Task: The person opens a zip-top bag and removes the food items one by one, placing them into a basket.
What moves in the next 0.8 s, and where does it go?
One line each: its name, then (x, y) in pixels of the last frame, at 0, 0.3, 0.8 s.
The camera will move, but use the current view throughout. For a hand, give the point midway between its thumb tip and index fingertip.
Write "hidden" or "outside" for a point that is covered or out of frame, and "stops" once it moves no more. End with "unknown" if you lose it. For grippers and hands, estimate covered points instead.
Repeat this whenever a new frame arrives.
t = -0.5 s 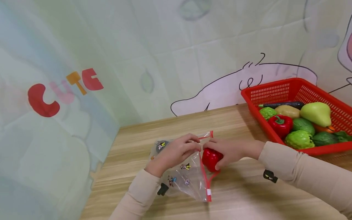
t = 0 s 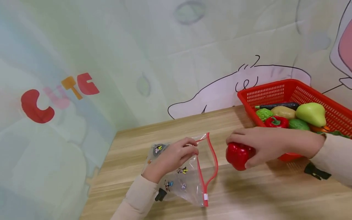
red bell pepper: (239, 155) (262, 117) hidden
right hand: (229, 154) (251, 119) unknown

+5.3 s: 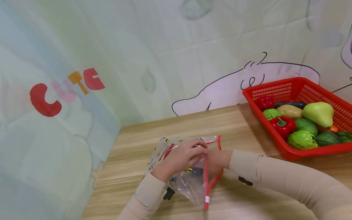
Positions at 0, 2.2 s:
clear zip-top bag with red zipper: (183, 171) (160, 163)
dark green toy vegetable: (198, 170) (312, 121)
left hand: (199, 153) (175, 145)
right hand: (197, 170) (294, 119)

